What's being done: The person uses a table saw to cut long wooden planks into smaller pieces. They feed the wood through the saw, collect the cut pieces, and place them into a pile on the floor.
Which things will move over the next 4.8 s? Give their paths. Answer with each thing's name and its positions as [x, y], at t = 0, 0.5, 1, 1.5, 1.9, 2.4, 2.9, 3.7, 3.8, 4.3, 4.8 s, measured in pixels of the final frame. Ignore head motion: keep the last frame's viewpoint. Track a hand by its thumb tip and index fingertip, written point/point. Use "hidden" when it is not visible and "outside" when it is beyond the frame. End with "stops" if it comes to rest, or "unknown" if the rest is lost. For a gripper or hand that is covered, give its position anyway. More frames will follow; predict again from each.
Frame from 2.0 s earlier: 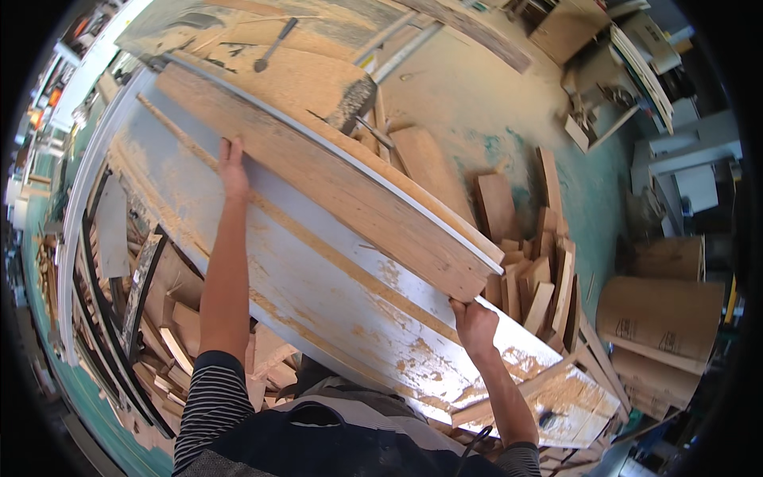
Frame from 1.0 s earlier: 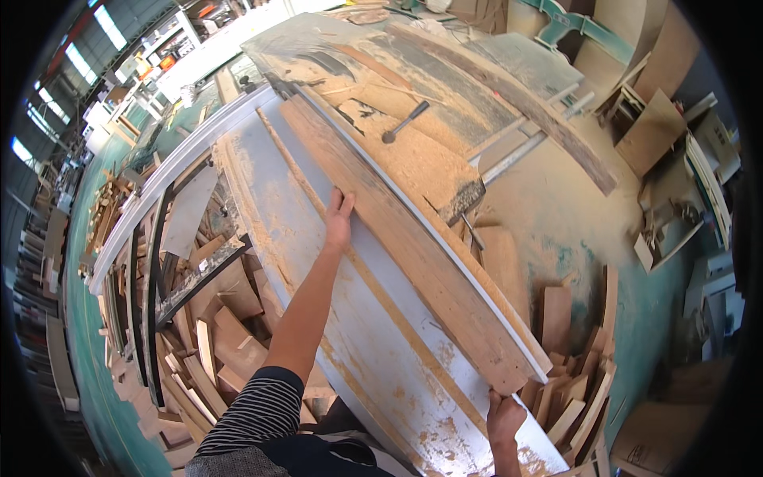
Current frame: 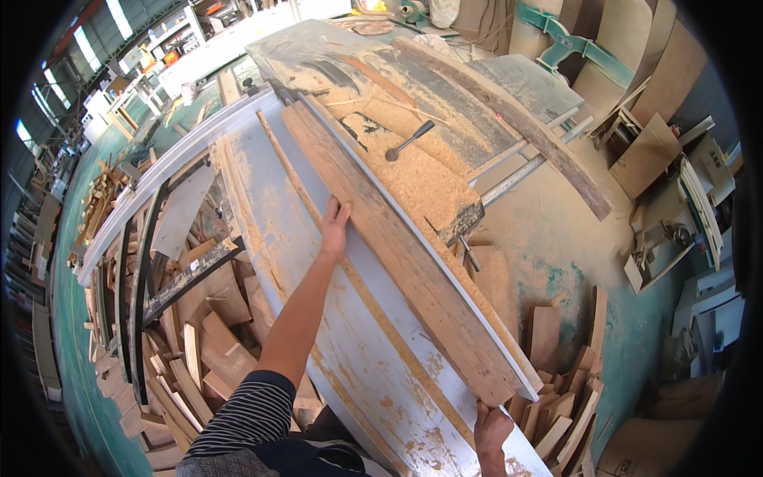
long brown wooden plank: [389, 238] [385, 236] [383, 234] [381, 229] [377, 224] [373, 219] [369, 213] [362, 201] [360, 200] [355, 195] [353, 191]
grey metal sliding saw table: [342, 290] [339, 289] [339, 288] [338, 283] [335, 279] [333, 273] [330, 266] [328, 255] [326, 255] [322, 249] [320, 244]
right hand: [478, 403]/[485, 411] [476, 405]/[485, 415] [474, 402]/[483, 413] [472, 397]/[480, 408] [471, 394]/[478, 404] [468, 390]/[475, 399] [464, 384]/[472, 393] [459, 372]/[467, 384] [458, 370]/[465, 382] [455, 364]/[462, 375] [451, 358]/[460, 372]

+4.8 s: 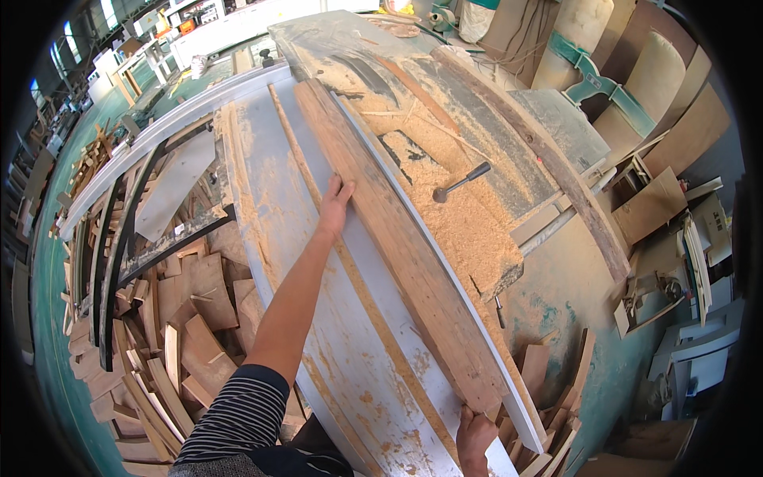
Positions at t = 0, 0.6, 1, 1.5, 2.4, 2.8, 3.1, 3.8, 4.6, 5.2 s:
long brown wooden plank: [387, 224] [384, 217] [380, 209] [373, 197] [365, 181] [363, 178] [358, 172] [353, 163] [345, 154] [341, 157]
grey metal sliding saw table: [340, 277] [337, 267] [335, 260] [329, 246] [321, 229] [321, 224] [316, 218] [312, 206] [301, 188] [297, 183]
left hand: [351, 184]/[347, 173] [350, 175]/[348, 167] [346, 169]/[340, 160] [341, 158]/[339, 151] [334, 149]/[335, 144] [331, 145]/[333, 141] [328, 141]/[331, 137] [326, 133]/[328, 132] [315, 125]/[319, 124] [308, 116]/[304, 119]
right hand: [464, 408]/[469, 419] [461, 401]/[466, 413] [458, 392]/[464, 407] [453, 379]/[458, 393] [444, 361]/[453, 375] [439, 364]/[446, 377] [436, 356]/[442, 371] [429, 341]/[436, 359] [408, 322]/[419, 339] [396, 309]/[408, 321]

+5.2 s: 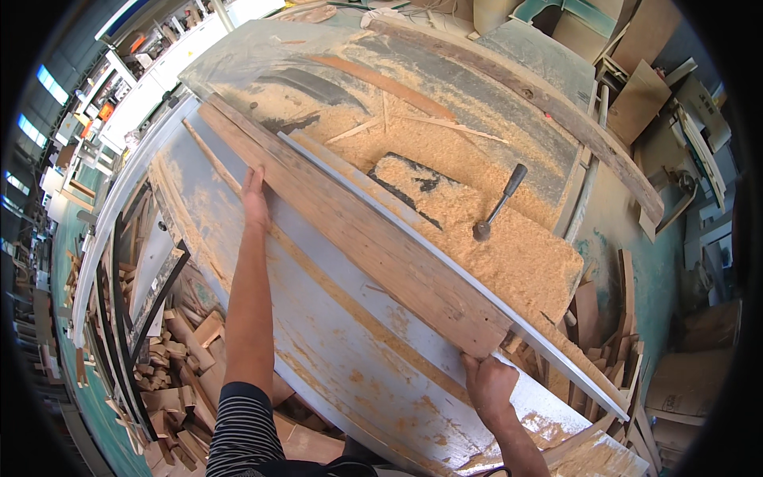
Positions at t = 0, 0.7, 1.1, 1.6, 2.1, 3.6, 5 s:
long brown wooden plank: [328, 211] [310, 192] [301, 186] [294, 178] [288, 174] [285, 176] [289, 183]
grey metal sliding saw table: [292, 270] [277, 253] [269, 245] [264, 236] [259, 230] [294, 277] [310, 284]
left hand: [259, 167]/[256, 167] [255, 158]/[255, 156] [247, 151]/[246, 152] [242, 146]/[242, 145] [237, 141]/[237, 141] [390, 282]/[375, 259] [394, 278]/[365, 258]
right hand: [464, 360]/[480, 364] [450, 345]/[467, 343] [442, 336]/[457, 342] [429, 324]/[444, 324] [418, 311]/[434, 320] [386, 275]/[409, 283] [423, 239]/[432, 235]

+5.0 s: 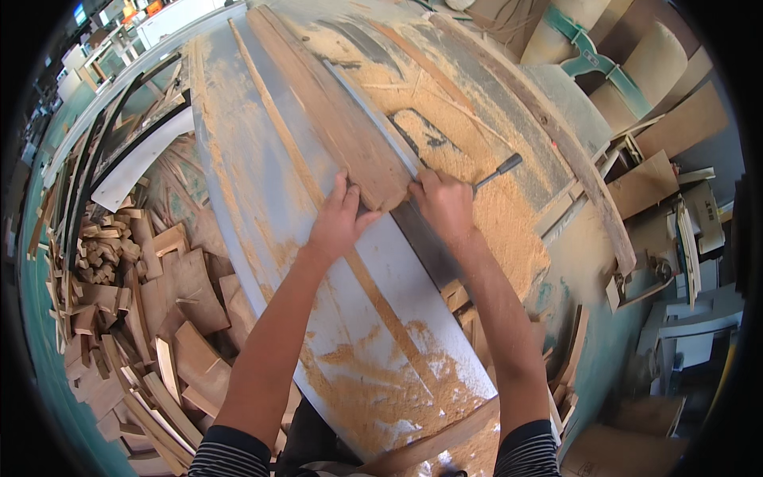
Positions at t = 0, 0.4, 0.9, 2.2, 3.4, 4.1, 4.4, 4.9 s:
long brown wooden plank: [320, 95] [321, 102] [291, 84] [281, 70] [272, 59] [247, 36] [234, 37] [235, 40]
grey metal sliding saw table: [298, 191] [297, 183] [296, 179] [294, 162] [280, 145] [284, 128] [279, 130] [279, 137]
left hand: [375, 215]/[355, 188] [370, 205]/[349, 177] [365, 197]/[345, 168] [346, 164]/[325, 140] [329, 135]/[309, 116] [313, 114]/[296, 101] [300, 108]/[285, 95] [287, 102]/[275, 89]
right hand: [414, 184]/[423, 183] [410, 175]/[418, 175] [403, 164]/[412, 166] [380, 132]/[389, 131] [360, 105]/[367, 106] [342, 85]/[349, 81] [333, 62]/[337, 54] [325, 58]/[341, 60]

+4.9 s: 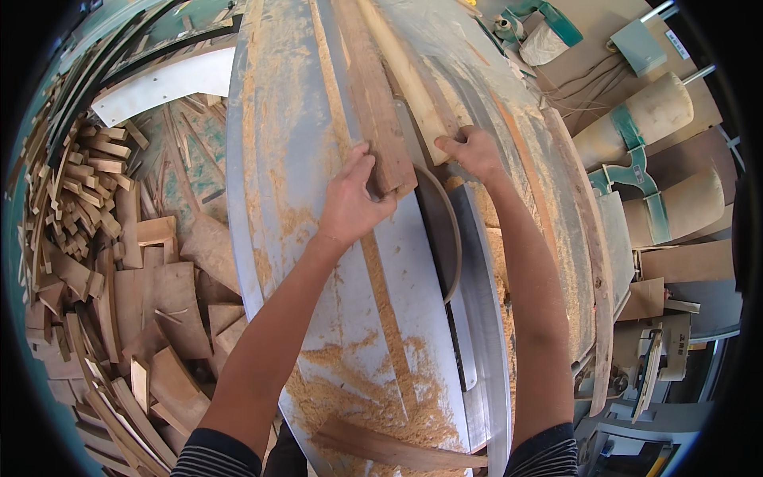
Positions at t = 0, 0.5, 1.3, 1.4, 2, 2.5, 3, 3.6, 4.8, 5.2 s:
long brown wooden plank: [368, 78] [357, 53] [309, 32] [311, 34] [313, 37] [298, 50] [271, 158] [277, 175] stops
pale sawn wooden strip: [411, 74] [434, 82] [434, 82] [445, 92] [503, 139] [545, 452] outside outside outside [210, 474]
grey metal sliding saw table: [324, 176] [328, 155] [328, 155] [328, 155] [341, 161] [328, 212] [339, 288] [369, 358] stops
left hand: [386, 193]/[372, 162] [383, 177]/[367, 148] [321, 139]/[293, 120] [320, 138]/[292, 121] [326, 138]/[302, 126] [280, 192]/[261, 179] [305, 401]/[277, 389] outside outside [188, 476]/[192, 467]
right hand: [446, 138]/[458, 144] [632, 281]/[626, 279] [529, 236]/[534, 224] [500, 217]/[513, 203] [558, 310]/[585, 286] outside outside outside outside outside

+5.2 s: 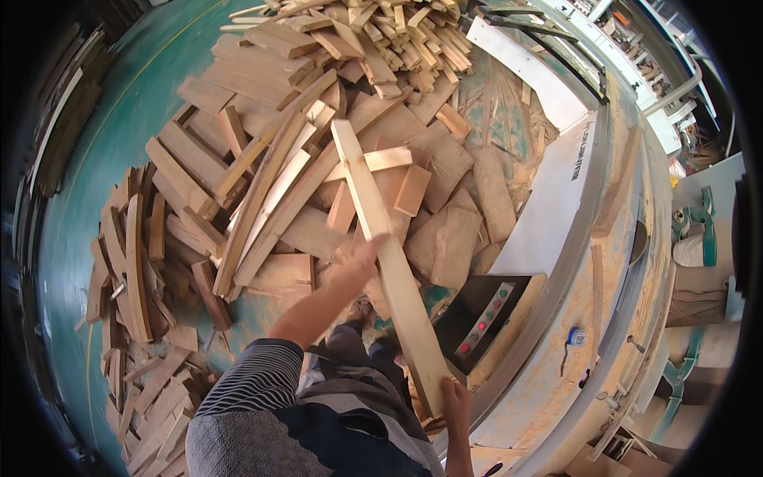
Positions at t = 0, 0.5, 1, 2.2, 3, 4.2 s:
long brown wooden plank: [620, 181] [620, 181] [620, 181] [620, 181] [631, 178] [610, 230]
pale sawn wooden strip: [389, 256] [300, 161] [307, 166] stops
grey metal sliding saw table: [602, 262] [602, 262] [602, 262] [602, 262] [602, 262] [577, 315]
left hand: [388, 234]/[386, 237] [243, 232]/[232, 226] [317, 280]/[311, 279] [543, 244]/[531, 236] [597, 219]/[588, 209] [551, 273]/[543, 259]
right hand: [443, 382]/[440, 390] [366, 346]/[369, 335] [451, 417]/[454, 413] [429, 440]/[423, 440] [483, 421]/[477, 424] outside

